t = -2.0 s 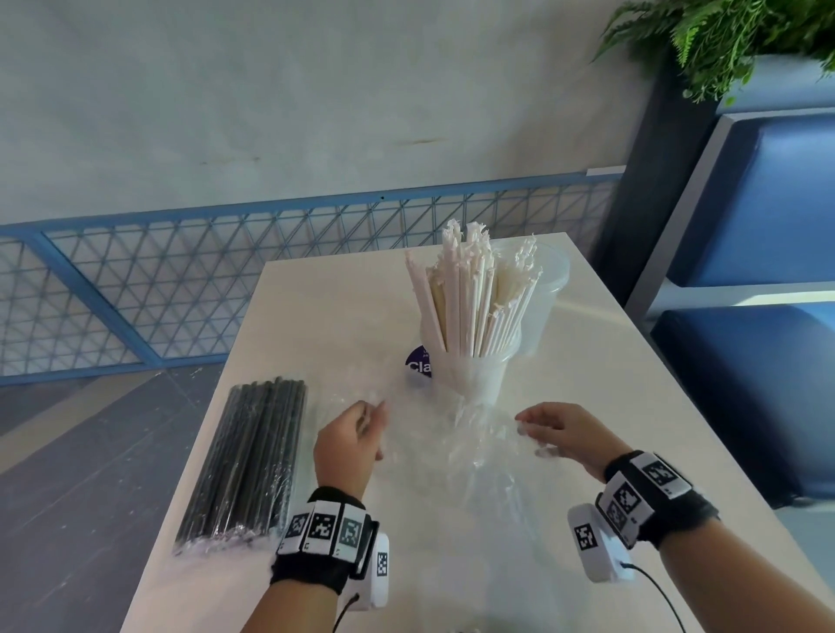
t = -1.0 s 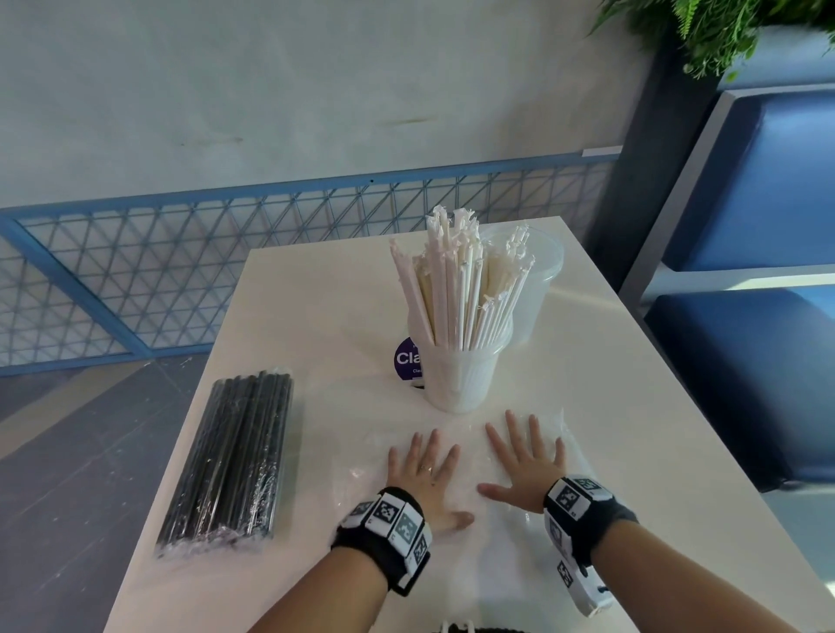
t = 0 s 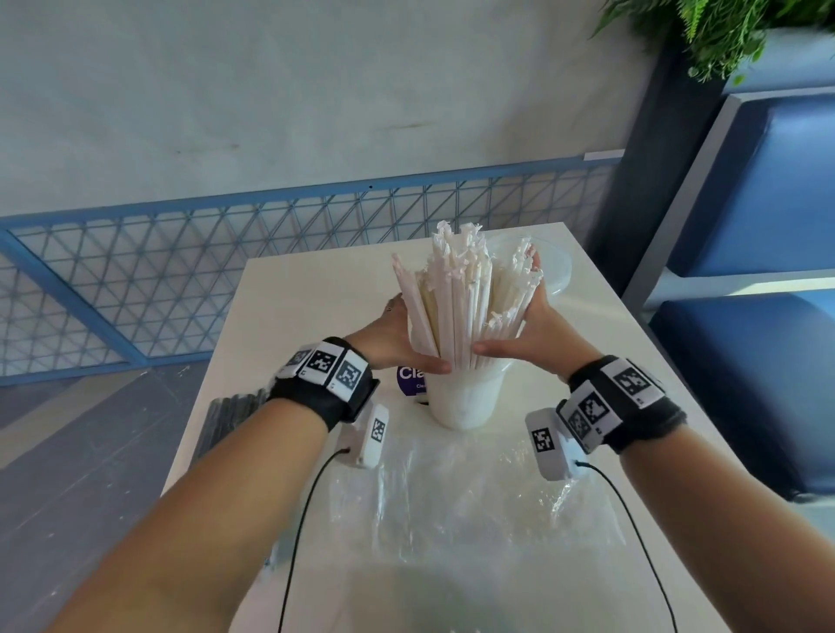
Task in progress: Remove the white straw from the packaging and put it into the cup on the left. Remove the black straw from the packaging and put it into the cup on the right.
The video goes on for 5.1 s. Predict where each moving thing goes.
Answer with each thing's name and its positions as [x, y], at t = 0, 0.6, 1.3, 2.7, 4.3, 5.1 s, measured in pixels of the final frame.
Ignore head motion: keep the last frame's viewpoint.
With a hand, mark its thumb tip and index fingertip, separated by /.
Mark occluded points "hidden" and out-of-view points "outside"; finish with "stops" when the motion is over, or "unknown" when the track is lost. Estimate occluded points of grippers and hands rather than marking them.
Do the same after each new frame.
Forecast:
bundle of white wrapped straws: [466, 307] [468, 263] [453, 318] stops
translucent plastic cup: [553, 271] [553, 271] [553, 271] hidden [568, 344] [568, 344]
clear package of black straws: [228, 420] [228, 420] [228, 420] [228, 420] [228, 420] [32, 543]
left hand: [454, 368]/[426, 287] [477, 318]/[437, 247] [473, 354]/[422, 227] unknown
right hand: [472, 349]/[527, 251] [448, 292]/[491, 223] [458, 317]/[494, 240] unknown

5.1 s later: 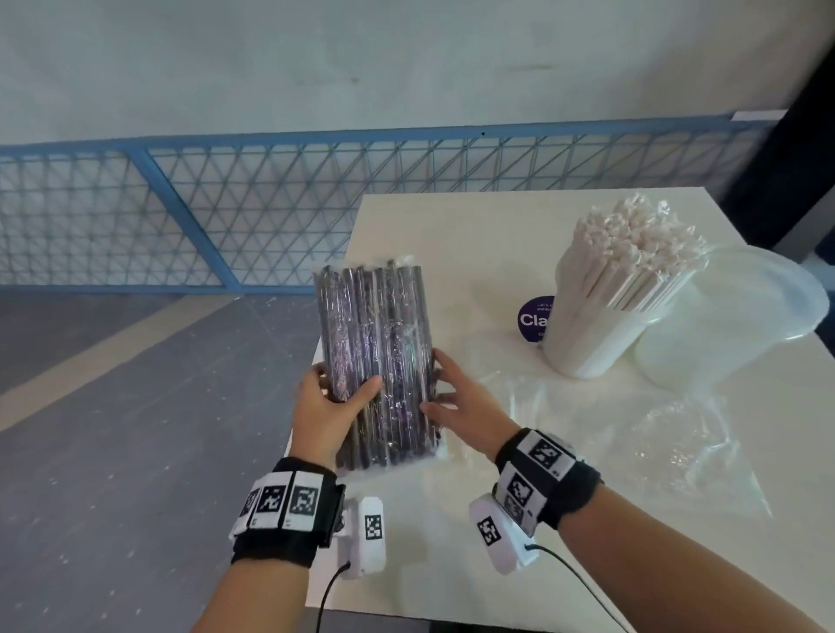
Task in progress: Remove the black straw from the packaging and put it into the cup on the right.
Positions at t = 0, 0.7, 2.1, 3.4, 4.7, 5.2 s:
clear package of black straws: [378, 365] [709, 395] [730, 439] [697, 385] [706, 394] [702, 395]
bunch of black wrapped straws: hidden hidden hidden hidden [797, 261] [813, 253]
left hand: [385, 379]/[343, 364] [690, 498]/[667, 455] [725, 425]/[678, 345] [700, 408]/[628, 336] [710, 382]/[662, 317] [704, 382]/[664, 315]
right hand: [419, 404]/[430, 347] [714, 456]/[672, 402] outside [744, 310]/[732, 312] [803, 233]/[805, 201] [781, 254]/[775, 236]

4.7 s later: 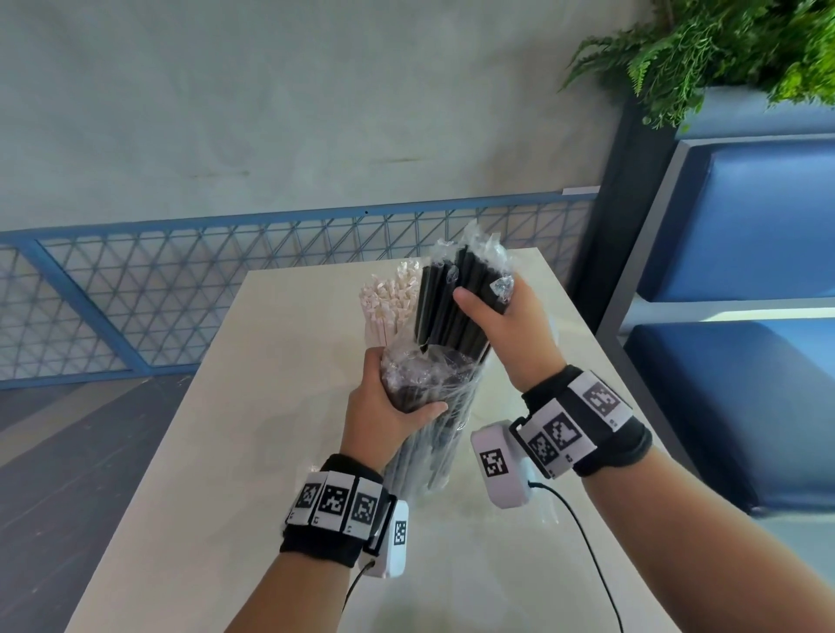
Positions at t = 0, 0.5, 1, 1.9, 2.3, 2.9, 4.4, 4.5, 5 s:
clear package of black straws: [431, 418] [431, 420] [427, 420] [423, 418] [421, 416] [442, 409] [441, 433] [440, 434] [452, 433]
bunch of black wrapped straws: [470, 307] [490, 300] [495, 273] [631, 190] [658, 191] [516, 296] [520, 325] stops
left hand: [445, 408]/[401, 359] [444, 409]/[406, 356] [439, 404]/[401, 356] [425, 394]/[392, 356] [422, 393]/[391, 356] [447, 386]/[404, 340] [459, 449]/[431, 394] [456, 446]/[429, 384] [461, 443]/[446, 398]
right hand: [457, 287]/[470, 264] [462, 303]/[471, 289] [447, 307]/[464, 295] [591, 188]/[612, 181] [625, 189]/[649, 180] [490, 293]/[521, 269] [437, 403]/[424, 354] [440, 412]/[419, 357] [449, 416]/[426, 372]

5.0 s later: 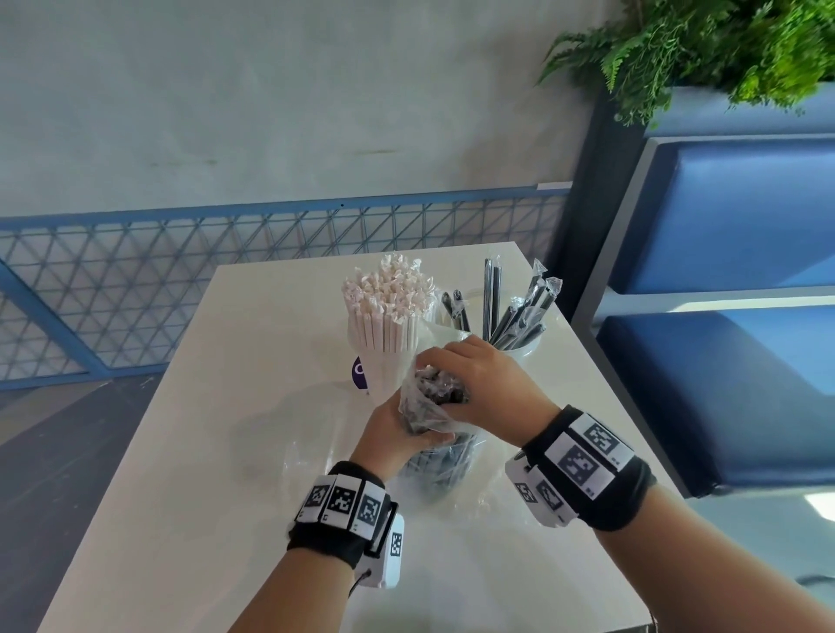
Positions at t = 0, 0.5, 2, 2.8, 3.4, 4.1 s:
clear package of black straws: [441, 428] [451, 414] [438, 427] [420, 430] [426, 426] [421, 414]
bunch of black wrapped straws: hidden [468, 351] [559, 240] [636, 191] [512, 276] [504, 303]
left hand: [450, 437]/[433, 393] [450, 417]/[443, 404] [429, 369]/[420, 345] [395, 372]/[387, 374] [400, 367]/[393, 356] [394, 359]/[383, 340]
right hand: [439, 411]/[415, 366] [449, 343]/[444, 303] [501, 253]/[510, 250] [552, 204]/[574, 198] [471, 296]/[493, 288] [482, 295]/[494, 261]

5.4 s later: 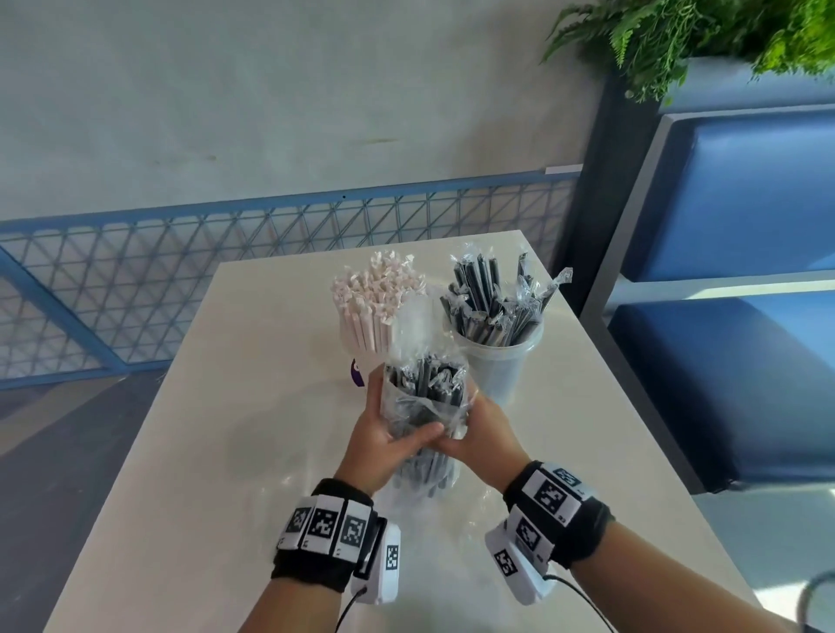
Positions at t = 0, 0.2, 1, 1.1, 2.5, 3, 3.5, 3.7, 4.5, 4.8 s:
clear package of black straws: [425, 418] [426, 428] stops
bunch of black wrapped straws: hidden hidden hidden hidden [479, 362] [520, 289] [568, 209] [517, 264] [504, 298] [504, 298]
left hand: [438, 431]/[403, 366] [442, 458]/[416, 396] [428, 425]/[416, 399] [427, 434]/[415, 415] [437, 419]/[430, 400] [429, 409]/[423, 396] [425, 409]/[417, 395] [426, 408]/[419, 394] [423, 412]/[417, 396] [432, 409]/[422, 392]
right hand: [418, 440]/[434, 379] [421, 457]/[433, 399] [403, 419]/[434, 347] [401, 427]/[434, 357] [455, 338]/[461, 330] [514, 242]/[521, 239] [547, 170]/[566, 167] [487, 242]/[505, 236] [476, 304]/[470, 274] [423, 349]/[434, 302]

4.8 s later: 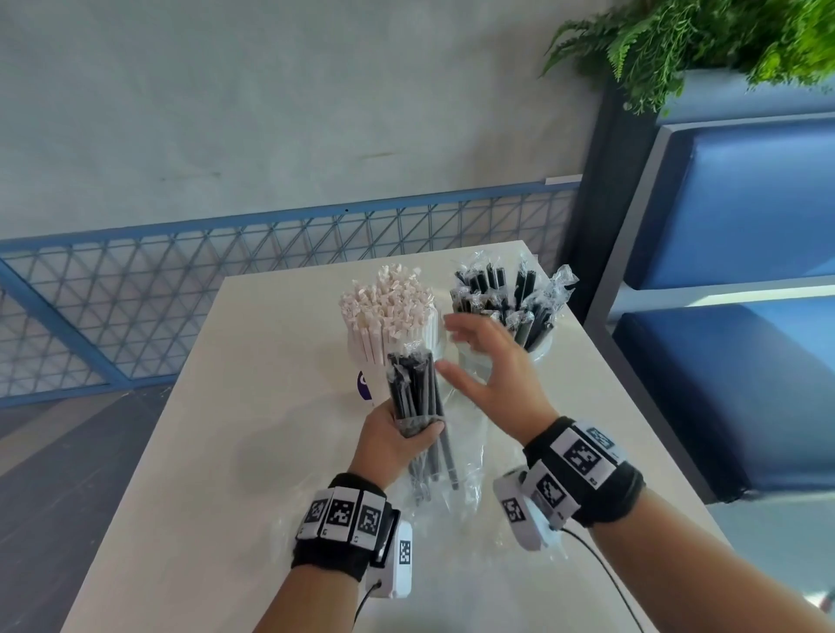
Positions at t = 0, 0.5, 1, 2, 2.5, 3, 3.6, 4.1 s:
clear package of black straws: [437, 446] [457, 462] [445, 468] [435, 442] [422, 425] [415, 428] [433, 495] [433, 507]
bunch of black wrapped straws: [420, 411] [460, 411] [519, 333] [509, 308] stops
left hand: [441, 423]/[431, 406] [472, 451]/[454, 400] [446, 441]/[435, 405] [413, 400]/[409, 397] [398, 389]/[396, 387] [347, 409]/[333, 413] [320, 462]/[329, 487] [361, 454]/[359, 487]
right hand: [434, 363]/[443, 316] [429, 401]/[443, 380] [548, 251]/[556, 244] [483, 307]/[498, 300] [480, 327]/[489, 285] [498, 425]/[501, 398] [513, 438]/[533, 404] [461, 504]/[473, 463]

